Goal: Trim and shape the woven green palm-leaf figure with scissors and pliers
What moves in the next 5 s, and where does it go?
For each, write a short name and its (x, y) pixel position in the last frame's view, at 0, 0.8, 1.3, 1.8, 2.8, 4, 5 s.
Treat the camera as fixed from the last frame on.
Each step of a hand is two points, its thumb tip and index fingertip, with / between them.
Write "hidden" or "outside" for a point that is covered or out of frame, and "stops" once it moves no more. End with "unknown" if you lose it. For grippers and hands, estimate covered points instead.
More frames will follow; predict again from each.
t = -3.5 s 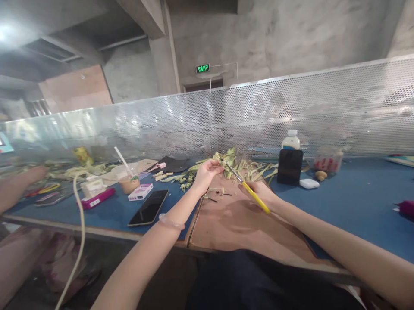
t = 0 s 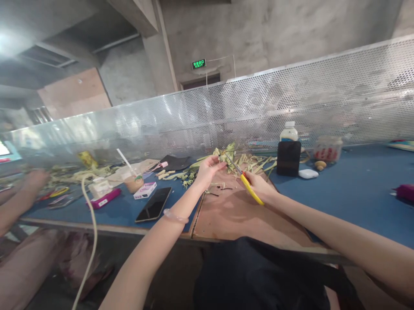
scissors with yellow and red handles: (246, 183) (247, 181) (246, 178) (245, 179) (246, 183) (246, 183) (241, 191)
left hand: (225, 164)/(222, 159) (221, 160)/(214, 161) (213, 157)/(208, 155) (212, 157)/(208, 155) (217, 159)/(214, 156) (219, 160)/(217, 160) (214, 157)/(212, 159)
right hand: (239, 181)/(244, 184) (240, 180)/(245, 183) (244, 180)/(250, 178) (244, 182)/(250, 179) (243, 185)/(249, 186) (244, 187)/(249, 182) (242, 194)/(243, 187)

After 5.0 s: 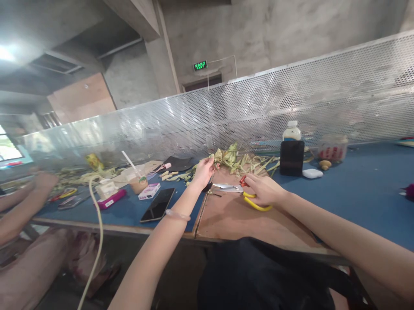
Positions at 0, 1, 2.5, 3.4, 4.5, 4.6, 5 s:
scissors with yellow and red handles: (244, 191) (250, 178) stops
left hand: (216, 158)/(214, 159) (218, 159)/(216, 160) (222, 162)/(216, 154) stops
right hand: (244, 194)/(246, 187) (249, 181)/(254, 174) (247, 181)/(254, 183) stops

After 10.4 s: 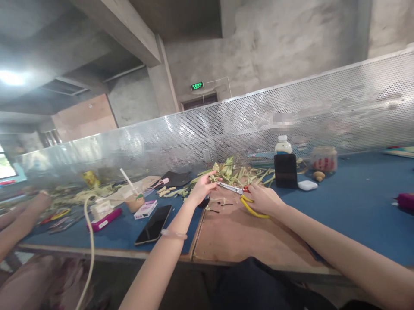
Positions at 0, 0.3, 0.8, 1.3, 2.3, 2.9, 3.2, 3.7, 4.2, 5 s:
left hand: (218, 184)/(217, 171) (218, 185)/(218, 171) (219, 186)/(216, 170) (219, 186)/(218, 171) (218, 183)/(217, 174) (217, 181)/(215, 175) (213, 177)/(210, 172) stops

